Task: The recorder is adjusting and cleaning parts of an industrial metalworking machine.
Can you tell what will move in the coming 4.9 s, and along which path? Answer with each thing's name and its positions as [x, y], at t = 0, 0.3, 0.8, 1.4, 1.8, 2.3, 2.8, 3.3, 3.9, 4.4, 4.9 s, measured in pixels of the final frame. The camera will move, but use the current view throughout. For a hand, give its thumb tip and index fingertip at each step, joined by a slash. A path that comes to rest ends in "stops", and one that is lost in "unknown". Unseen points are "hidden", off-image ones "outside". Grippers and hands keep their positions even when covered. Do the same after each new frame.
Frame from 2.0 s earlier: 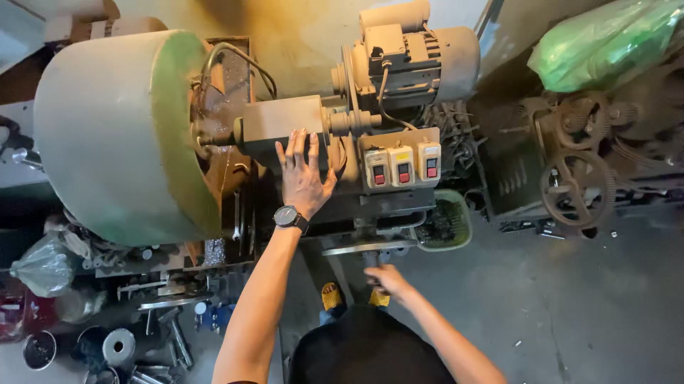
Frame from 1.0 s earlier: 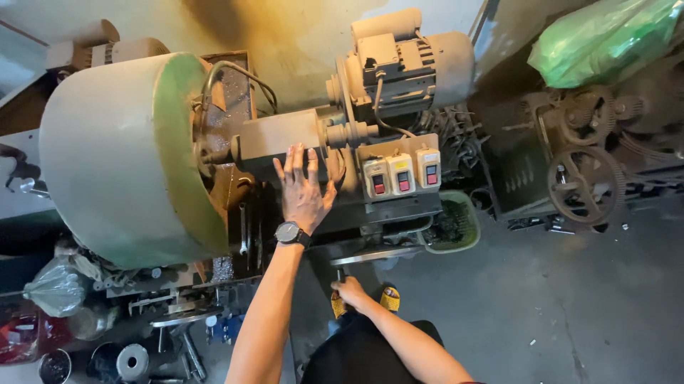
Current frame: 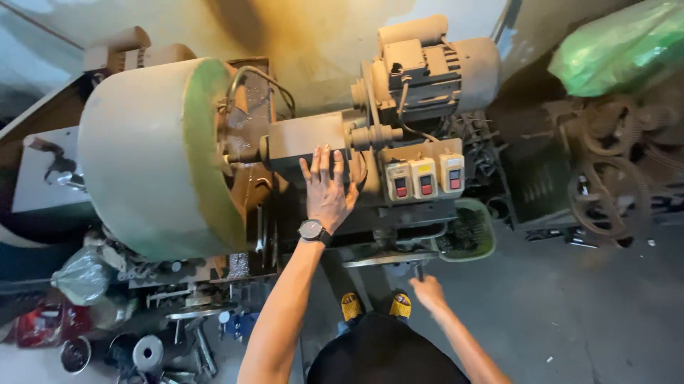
right hand: [412, 279]/[416, 288] [352, 281]/[356, 289] [407, 280]/[412, 285] [397, 281]/[401, 285] [344, 286]/[348, 294] [421, 275]/[425, 283] [400, 284]/[404, 291] [350, 288]/[353, 292] [425, 276]/[432, 280] [361, 287]/[364, 294] [380, 286]/[380, 288]

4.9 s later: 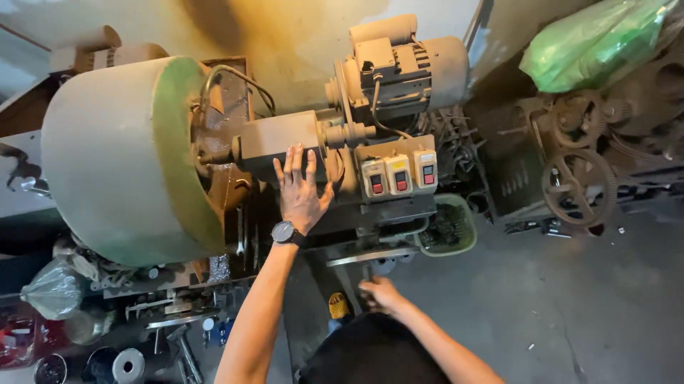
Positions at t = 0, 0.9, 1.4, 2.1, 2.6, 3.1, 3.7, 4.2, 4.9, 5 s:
metal handwheel with crank handle: [373, 256] [388, 254] [388, 254] [388, 254] [368, 289] [367, 276] [359, 282] [356, 269] stops
green and grey drum guard: [130, 162] [130, 162] [130, 162] [130, 162] [130, 162] [130, 162] [130, 162] [130, 162] [147, 177] [140, 177]
sliding grinding spindle housing: [280, 139] [287, 136] [287, 136] [287, 136] [297, 149] [301, 141] [314, 142] [325, 132] [338, 146] [338, 146]
left hand: [329, 184]/[310, 150] [388, 222]/[384, 189] [383, 217]/[385, 184] [390, 221]/[383, 185] [323, 194]/[310, 161] [341, 193]/[318, 154] [352, 190]/[334, 148] [357, 185]/[339, 145] [138, 266]/[85, 257] [124, 266]/[74, 251]
right hand: [362, 283]/[363, 285] [410, 222]/[412, 201] [407, 220]/[409, 187] [410, 214]/[418, 184] [386, 299]/[401, 288] [317, 303]/[326, 287] [328, 292]/[335, 281] [412, 276]/[417, 281] [246, 305]/[245, 302] [236, 304]/[236, 300]

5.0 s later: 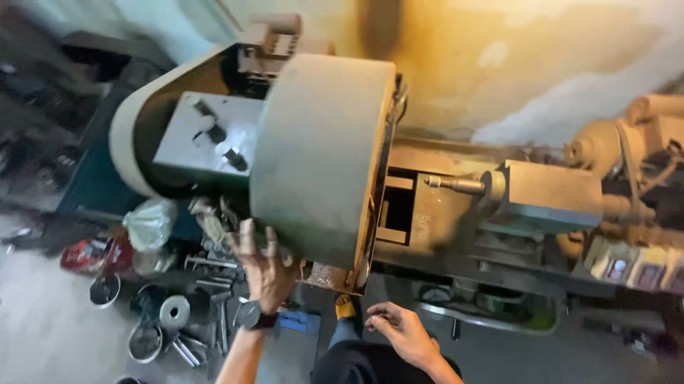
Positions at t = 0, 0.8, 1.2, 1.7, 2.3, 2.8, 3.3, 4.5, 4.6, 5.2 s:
green and grey drum guard: [321, 162] [353, 85] [369, 47] stops
small shiny metal cylinder workpiece: [234, 159] [234, 159] [234, 159] [244, 153] [375, 236] [381, 176] [377, 165] stops
right hand: [376, 319]/[371, 313] [375, 246]/[369, 243] [375, 242]/[368, 242] [354, 264]/[352, 251] [368, 250]/[371, 232] [378, 185]/[384, 172] [375, 174]/[379, 161] [388, 129]/[354, 138] [386, 129]/[354, 139] [375, 129]/[355, 139]

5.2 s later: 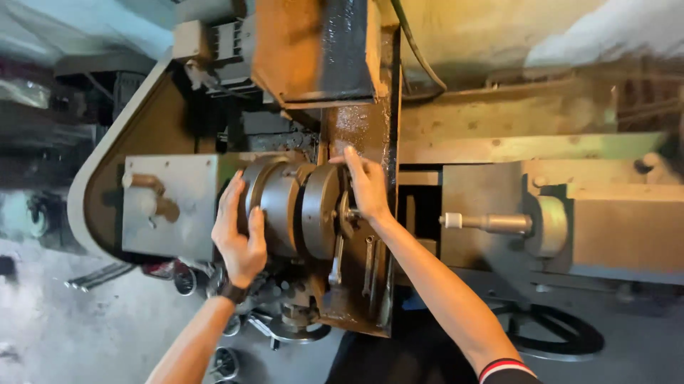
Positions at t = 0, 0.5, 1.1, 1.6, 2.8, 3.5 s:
silver wrench: [338, 259] [338, 259] [338, 259] [338, 259] [322, 276] [325, 272]
dark L-shaped hex key: [382, 247] [382, 247] [382, 247] [383, 292] [417, 186] [409, 180]
left hand: [253, 206]/[238, 180] [245, 205]/[220, 182] [251, 211]/[223, 185] [245, 227]/[214, 201] [363, 194]/[368, 183] [376, 187]/[375, 182]
right hand: [351, 149]/[331, 161] [390, 255]/[395, 242] [368, 331]/[392, 311] [382, 289]/[382, 284] [328, 295]/[324, 279] [328, 287]/[321, 277]

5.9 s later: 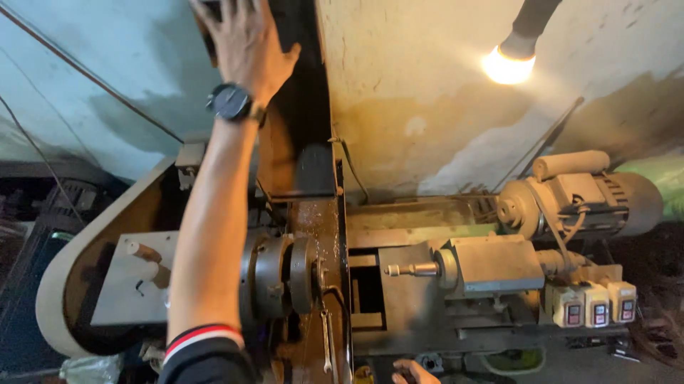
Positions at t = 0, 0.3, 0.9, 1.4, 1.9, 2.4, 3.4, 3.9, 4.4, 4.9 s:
metal handwheel with crank handle: outside outside outside outside outside [475, 367] outside outside stops
green and grey drum guard: [291, 91] [237, 136] [256, 276] [261, 268] stops
left hand: [298, 42]/outside [238, 211]/[224, 191] [281, 374]/outside outside outside outside/[453, 383] outside [503, 380]/[498, 362] [492, 302]/[486, 279] [491, 303]/[485, 280]
right hand: [395, 374]/[396, 362] [391, 378]/[390, 364] [448, 374]/[448, 369] outside outside/[429, 376] outside outside [536, 351]/[538, 346] [516, 303]/[552, 286] [543, 293]/[544, 283]

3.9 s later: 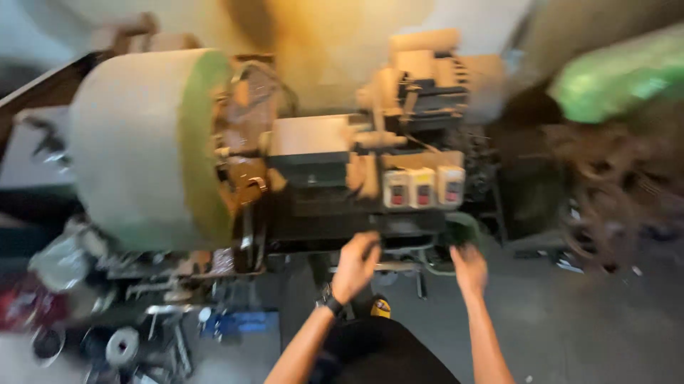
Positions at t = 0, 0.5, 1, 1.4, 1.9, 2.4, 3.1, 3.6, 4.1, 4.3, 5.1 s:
metal handwheel with crank handle: [393, 267] [393, 267] [393, 267] [393, 267] [379, 266] [379, 267] [383, 268] [385, 270] stops
left hand: [378, 250]/[376, 235] [392, 194]/[387, 174] [390, 195]/[385, 174] [387, 205]/[382, 178] [341, 185]/[337, 162] [348, 183]/[342, 150] [349, 185]/[342, 149] [351, 189]/[342, 152] stops
right hand: [449, 252]/[456, 251] [415, 197]/[454, 183] [445, 189]/[451, 184] [462, 197]/[461, 194] [424, 276]/[429, 275] [420, 286]/[425, 287] [421, 285]/[430, 287] [344, 288]/[347, 295] [379, 283]/[380, 289] [417, 282]/[417, 288] [338, 283]/[343, 297]

